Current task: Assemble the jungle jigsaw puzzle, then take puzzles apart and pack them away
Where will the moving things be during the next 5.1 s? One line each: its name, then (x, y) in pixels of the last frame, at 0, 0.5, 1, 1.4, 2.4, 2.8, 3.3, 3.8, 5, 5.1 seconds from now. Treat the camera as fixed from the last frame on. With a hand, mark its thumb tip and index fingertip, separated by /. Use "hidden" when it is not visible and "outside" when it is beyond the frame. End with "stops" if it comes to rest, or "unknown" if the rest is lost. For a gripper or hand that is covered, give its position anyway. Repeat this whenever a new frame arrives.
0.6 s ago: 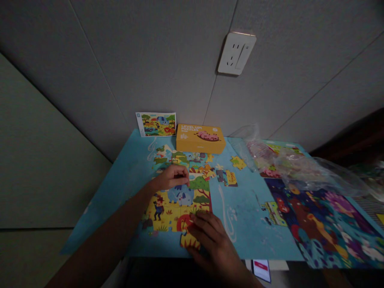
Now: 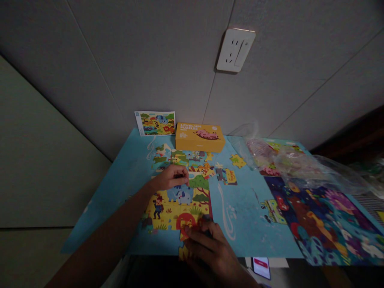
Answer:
partly assembled jungle puzzle: (179, 205) (179, 205) (179, 205) (179, 198) (179, 199) (179, 199) (179, 199) (179, 199) (179, 195) (179, 196)
orange tiger puzzle piece: (206, 170) (206, 170) (206, 170) (206, 170) (210, 165) hidden hidden hidden (223, 162) (223, 162)
yellow-green grass puzzle piece: (179, 158) (179, 158) (179, 158) (179, 158) (179, 158) (184, 160) (183, 158) (183, 158) (188, 156) (188, 156)
left hand: (190, 181)/(187, 182) (190, 181)/(187, 182) (189, 181)/(187, 182) (193, 182)/(191, 183) (171, 159)/(164, 152) (178, 166)/(176, 159) (176, 164)/(174, 161) (177, 163)/(174, 161) (182, 170)/(186, 167) (181, 169)/(185, 166)
right hand: (192, 256)/(185, 244) (190, 261)/(183, 244) (191, 261)/(183, 245) (183, 254)/(180, 239) (204, 168)/(206, 157) (198, 171)/(197, 159) (205, 168)/(202, 167) (196, 174)/(197, 166) (181, 248)/(164, 231) (181, 251)/(162, 238)

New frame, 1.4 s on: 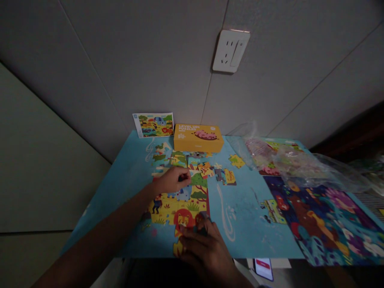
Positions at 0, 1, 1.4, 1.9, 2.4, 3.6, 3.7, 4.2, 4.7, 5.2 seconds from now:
partly assembled jungle puzzle: (178, 200) (178, 200) (178, 200) (178, 200) (178, 200) (178, 197) (178, 197) (179, 196) (183, 186) (183, 187)
lion face puzzle piece: (181, 237) (183, 238) (183, 238) (183, 238) (183, 238) (185, 241) (185, 240) (187, 232) (193, 218) (193, 218)
green treetop puzzle piece: hidden hidden hidden hidden hidden (194, 174) (194, 174) (194, 174) (197, 163) (197, 166)
orange tiger puzzle piece: (205, 170) (208, 166) hidden hidden hidden (218, 163) stops
yellow-green grass puzzle piece: (178, 159) (178, 159) (182, 161) (181, 160) (181, 159) (186, 157) stops
left hand: (191, 183)/(189, 184) (169, 160)/(163, 153) (177, 167)/(174, 160) (175, 166)/(172, 162) (176, 165)/(173, 163) (181, 171)/(184, 168) (180, 170)/(183, 168) (179, 166)/(183, 169) (181, 171)/(184, 168) (183, 174)/(183, 165)
right hand: (182, 256)/(179, 241) (202, 168)/(204, 158) (197, 172)/(196, 160) (203, 169)/(201, 168) (195, 175)/(196, 167) (179, 250)/(163, 234) (180, 254)/(161, 241) (174, 227)/(165, 226) (202, 179)/(194, 174) (223, 181)/(227, 171)

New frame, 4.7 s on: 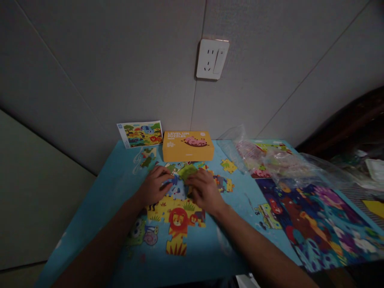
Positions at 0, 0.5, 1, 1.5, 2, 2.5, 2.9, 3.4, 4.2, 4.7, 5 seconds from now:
lion body puzzle piece: (224, 184) (218, 184) (212, 178) (214, 175) (215, 173) (222, 166) (207, 168) (201, 230) (206, 236) stops
green treetop puzzle piece: (188, 172) (222, 184) stops
left hand: (171, 183)/(175, 179) (174, 186)/(174, 175) (164, 175)/(162, 174) (161, 174)/(160, 168) (161, 175)/(159, 171) (176, 194)/(183, 187) (172, 184)/(174, 172) (172, 184)/(174, 172) (195, 238)/(210, 212) (193, 246)/(207, 210) (194, 247)/(207, 210)
right hand: (194, 189)/(185, 185) (216, 189)/(219, 177) (212, 179)/(207, 168) (214, 178)/(213, 163) (214, 178)/(215, 163) (223, 163)/(224, 165) (210, 167)/(210, 169) (206, 223)/(205, 216) (207, 238)/(204, 235) (206, 237)/(206, 247) (206, 238)/(207, 250)

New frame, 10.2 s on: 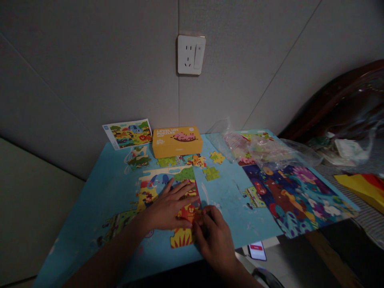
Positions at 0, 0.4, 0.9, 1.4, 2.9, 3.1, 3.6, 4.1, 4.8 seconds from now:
partly assembled jungle puzzle: (168, 195) (168, 195) (168, 195) (168, 197) (168, 200) (167, 200) (168, 199) (166, 202) (166, 203)
lion body puzzle piece: (197, 218) (198, 218) (198, 217) (198, 220) (193, 227) stops
left hand: (189, 227)/(200, 199) (190, 228)/(200, 199) (189, 226)/(200, 199) (187, 214)/(195, 191) (146, 173)/(145, 176) (146, 173)/(146, 176) (147, 173)/(148, 175) stops
right hand: (198, 224)/(196, 224) (198, 223)/(196, 222) (197, 223)/(194, 221) (198, 224)/(194, 223) (182, 180)/(181, 182) (182, 181)/(182, 183) (179, 178)/(177, 171) (182, 174)/(181, 174) (194, 164)/(198, 154)

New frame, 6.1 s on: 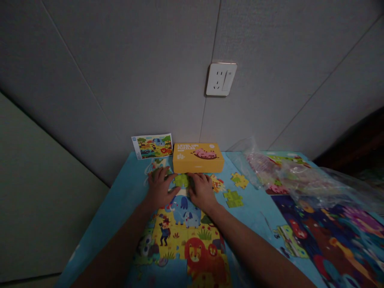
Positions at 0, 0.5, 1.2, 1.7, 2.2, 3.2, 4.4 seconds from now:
yellow-green grass puzzle piece: (182, 181) (179, 181) (180, 186) (177, 186) (179, 182) (177, 184) (151, 171)
multicoloured picture puzzle piece: (194, 178) (187, 178) (181, 191) (182, 189) (182, 188) (184, 185) (187, 176)
left hand: (176, 187)/(177, 176) (172, 186)/(172, 179) (171, 184)/(173, 186) (170, 184)/(170, 191) (172, 189)/(178, 185) (170, 182)/(171, 188) (144, 171)/(147, 173)
right hand: (192, 188)/(188, 175) (188, 187)/(187, 170) (183, 193)/(183, 174) (183, 194)/(181, 179) (183, 189)/(180, 182) (188, 186)/(184, 176) (196, 179)/(191, 177)

